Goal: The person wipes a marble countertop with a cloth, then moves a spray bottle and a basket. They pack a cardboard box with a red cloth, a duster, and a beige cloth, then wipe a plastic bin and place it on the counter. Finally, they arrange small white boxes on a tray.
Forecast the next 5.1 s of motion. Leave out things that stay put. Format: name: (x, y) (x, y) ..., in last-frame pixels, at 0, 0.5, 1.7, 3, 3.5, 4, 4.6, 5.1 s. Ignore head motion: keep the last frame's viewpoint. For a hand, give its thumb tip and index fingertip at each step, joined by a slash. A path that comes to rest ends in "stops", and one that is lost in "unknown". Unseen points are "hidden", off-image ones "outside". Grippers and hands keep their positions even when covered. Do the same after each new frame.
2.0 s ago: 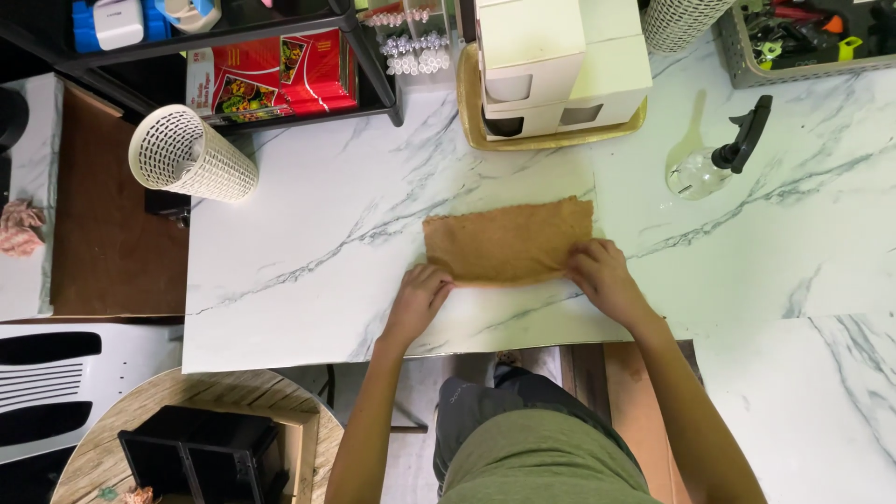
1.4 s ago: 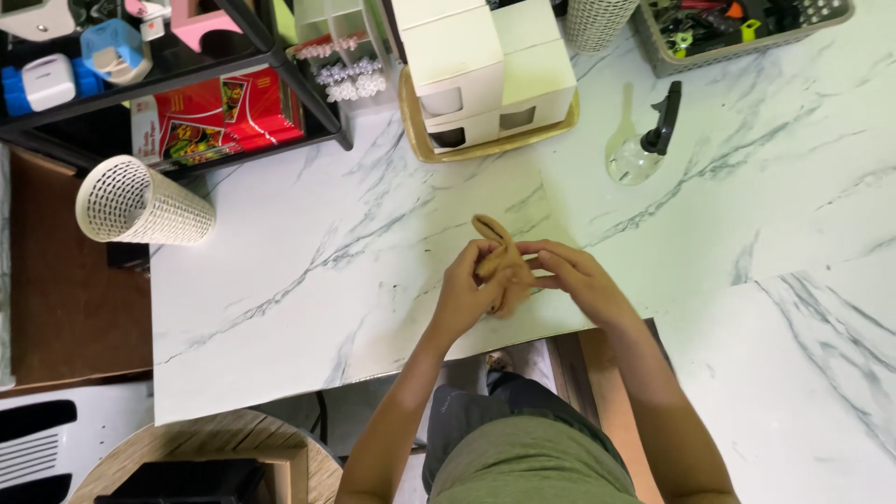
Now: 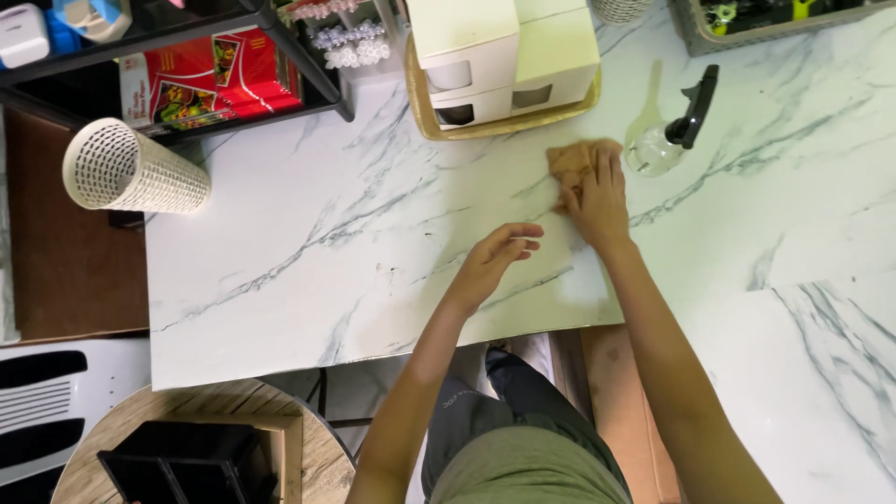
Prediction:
beige cloth: (580, 164) (508, 163) (365, 233) (545, 188) (466, 150) (409, 108) (366, 313) (393, 339)
left hand: (521, 241)/(538, 233) (452, 265)/(467, 257) (345, 342)/(358, 327) (366, 317)/(380, 307) (419, 230)/(432, 222) (393, 238)/(405, 228) (328, 343)/(332, 338) (365, 349)/(357, 337)
right hand: (565, 189)/(585, 176) (479, 170)/(495, 139) (360, 243)/(368, 249) (543, 198)/(536, 191) (462, 169)/(464, 136) (396, 127)/(389, 94) (365, 328)/(342, 326) (371, 321)/(359, 314)

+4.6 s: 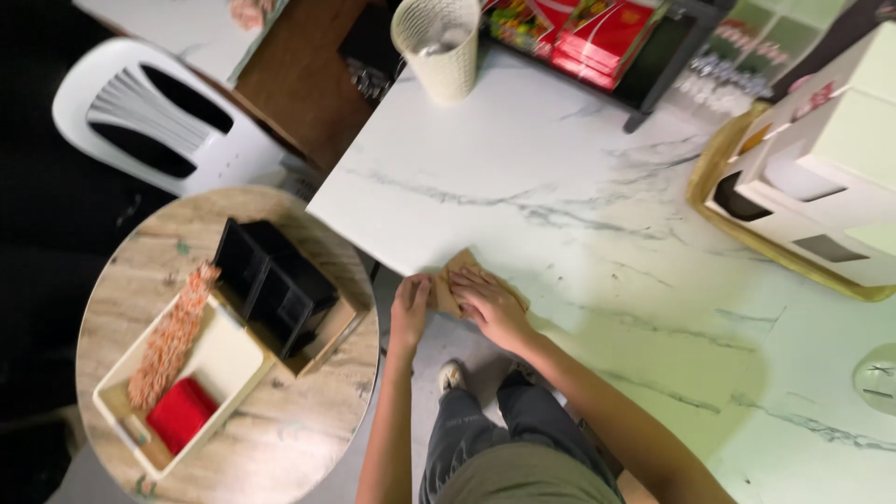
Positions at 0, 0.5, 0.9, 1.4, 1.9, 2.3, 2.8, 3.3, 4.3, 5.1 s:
beige cloth: (469, 286) (473, 330) (587, 335) (685, 376) (635, 323) (518, 265) (443, 227) (428, 206) stops
clear spray bottle with black trigger: (878, 381) (878, 381) (878, 381) (878, 381) (816, 339) (565, 247) (466, 172) (462, 156) stops
white perforated round basket: (440, 45) (440, 45) (440, 45) (440, 45) (440, 45) (440, 45) (440, 45) (440, 45) (529, 31) (835, 318)
left hand: (425, 283)/(428, 280) (460, 322)/(459, 306) (574, 345)/(568, 328) (703, 366)/(686, 367) (633, 301)/(627, 310) (513, 255)/(507, 255) (421, 198)/(411, 189) (429, 88)/(407, 36) (510, 71)/(500, 56) (750, 303)/(759, 292)
right hand: (466, 302)/(453, 285) (482, 306)/(475, 290) (610, 342)/(620, 329) (821, 392)/(874, 410) (758, 325)/(842, 347) (543, 266)/(584, 231) (461, 197)/(487, 154) (498, 103)/(509, 62) (538, 83)/(559, 43) (769, 347)/(863, 361)

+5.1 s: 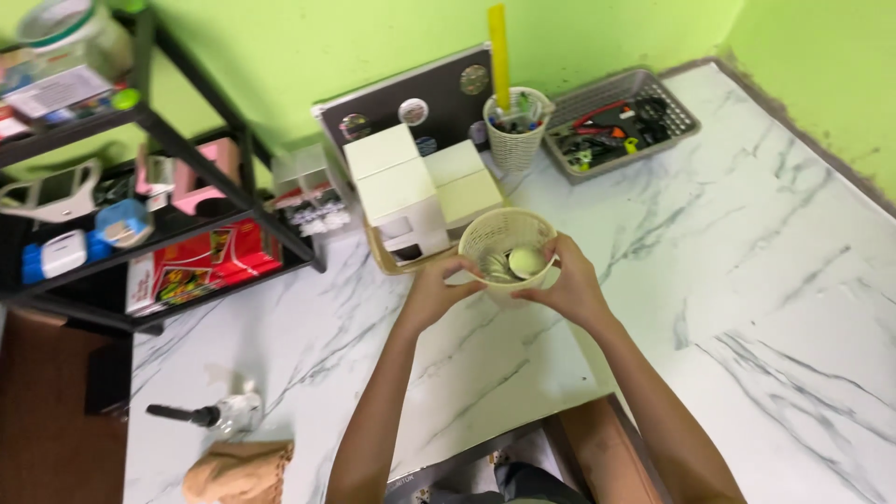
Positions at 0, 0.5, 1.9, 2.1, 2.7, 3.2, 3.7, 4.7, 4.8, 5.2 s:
beige cloth: (241, 473) (241, 473) (241, 473) (241, 473) (241, 473) (241, 473) (242, 462) (235, 452) (229, 451) (256, 436)
clear spray bottle with black trigger: (227, 413) (227, 413) (227, 413) (227, 413) (240, 392) (165, 413) stops
white perforated round basket: (507, 253) (578, 196) (577, 130) (577, 130) hidden hidden hidden hidden hidden hidden
left hand: (481, 285)/(477, 277) (550, 213)/(547, 199) (446, 336)/(444, 322) (370, 402)/(369, 390) (269, 484)/(262, 473) (221, 480)/(209, 477) (241, 467)/(217, 457) (245, 494)/(233, 479) (244, 499)/(229, 483) (229, 457)/(231, 462)
right hand: (515, 294)/(545, 255) (572, 226)/(609, 201) (462, 331)/(450, 308) (414, 380)/(395, 361) (256, 413)/(243, 361) (187, 427)/(174, 394) (249, 428)/(241, 408) (296, 425)/(283, 431) (291, 427)/(276, 433) (268, 401)/(265, 387)

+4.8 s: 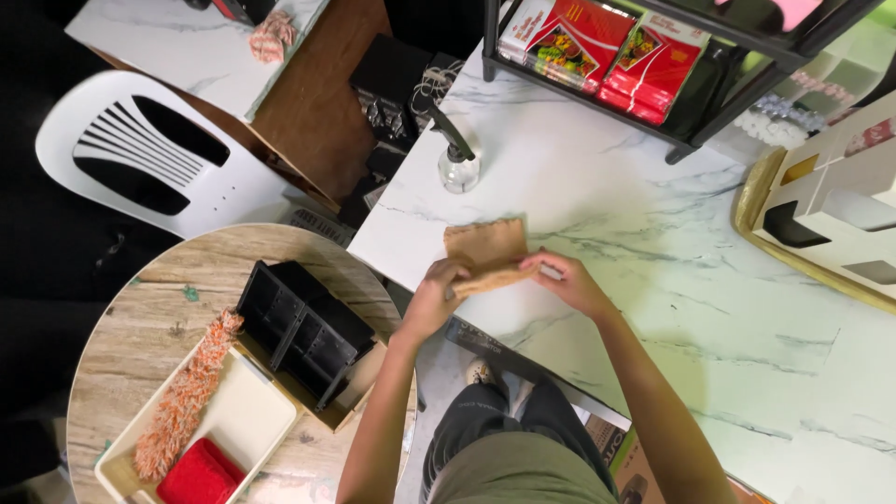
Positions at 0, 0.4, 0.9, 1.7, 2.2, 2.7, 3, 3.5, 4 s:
beige cloth: (489, 255) (495, 251) (498, 247) (520, 243) stops
black plastic organizer: (301, 333) (301, 333) (301, 333) (301, 333) (301, 333) (301, 333) (301, 333) (301, 333) (322, 305)
shallow brown cardboard box: (353, 385) (353, 385) (353, 385) (353, 385) (353, 385) (353, 385) (353, 385) (353, 385) (365, 365)
left hand: (465, 299)/(470, 279) (464, 247)/(459, 249) (499, 281)/(488, 249) (377, 428)/(363, 417) (353, 475)/(345, 466) (277, 472)/(270, 465) (310, 455)/(310, 445) (350, 406)/(335, 386) (361, 369)/(365, 354)
right hand: (535, 281)/(524, 274) (523, 233)/(530, 218) (505, 278)/(500, 243) (433, 370)/(421, 342) (402, 368)/(399, 324) (319, 431)/(309, 425) (349, 425)/(338, 413) (420, 359)/(447, 336) (404, 356)/(421, 330)

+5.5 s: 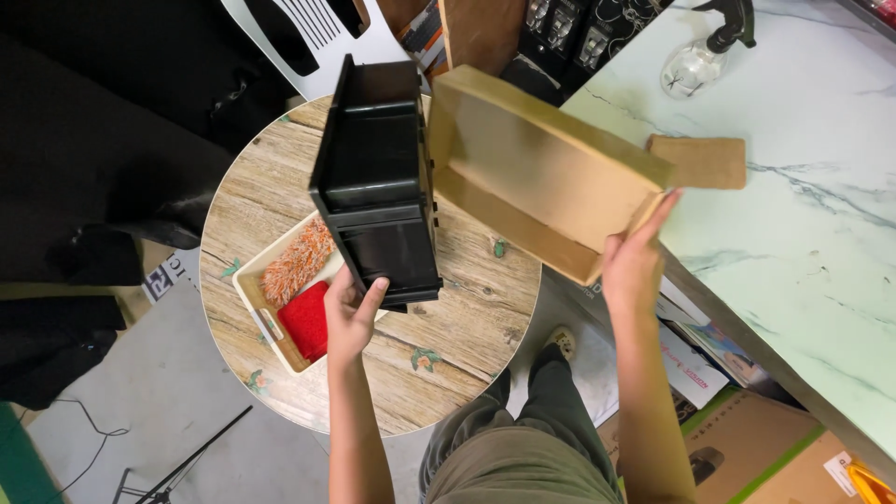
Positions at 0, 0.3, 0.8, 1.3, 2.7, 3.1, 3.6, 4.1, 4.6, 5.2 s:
black plastic organizer: (378, 182) (422, 205) (455, 217) (443, 208) stops
shallow brown cardboard box: (543, 175) (595, 157) (625, 147) (566, 165) (487, 197) (461, 214) (416, 249) (418, 293) (465, 340) (421, 365)
left hand: (384, 279)/(375, 252) (412, 285)/(409, 269) (453, 282)/(451, 268) (465, 276)/(470, 258) (459, 260)/(428, 230) (437, 275)/(403, 247) (376, 309)/(357, 278) (377, 350)/(352, 311) (401, 350)/(401, 317) (372, 372)/(368, 349)
right hand: (617, 236)/(679, 195) (673, 242)/(755, 209) (688, 256)/(738, 231) (638, 264)/(677, 234) (561, 265)/(607, 230) (577, 248)/(592, 234) (548, 250)/(539, 249) (454, 298)/(468, 260) (542, 286)/(549, 261) (500, 336)/(501, 321)

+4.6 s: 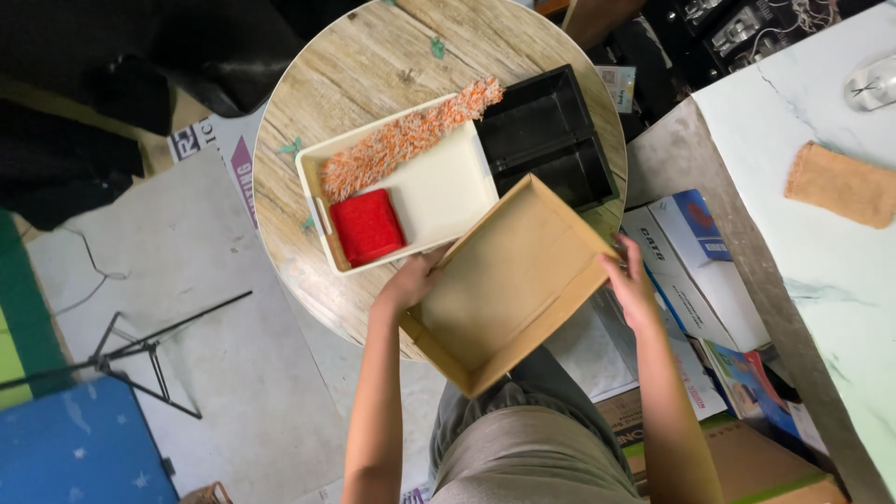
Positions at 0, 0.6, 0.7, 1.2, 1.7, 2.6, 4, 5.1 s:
shallow brown cardboard box: (507, 284) (446, 296) (441, 292) (439, 314) stops
folded red cloth: (367, 227) (367, 227) (367, 227) (367, 227) (367, 227) (365, 225) (406, 265) (427, 342)
orange and white fluffy duster: (412, 139) (412, 139) (412, 139) (412, 139) (412, 139) (412, 139) (524, 204) (441, 285)
left hand: (439, 273)/(451, 239) (404, 284)/(408, 259) (407, 289)/(410, 266) (365, 266)/(361, 249) (344, 254)/(321, 230) (351, 226)/(356, 221) (377, 258)/(388, 242) (400, 339)/(405, 336)
right hand: (605, 256)/(617, 235) (529, 294)/(534, 280) (522, 294)/(525, 280) (487, 239)/(491, 221) (421, 221)/(431, 213) (394, 174)/(396, 178) (513, 234)/(516, 208) (444, 325)/(448, 315)

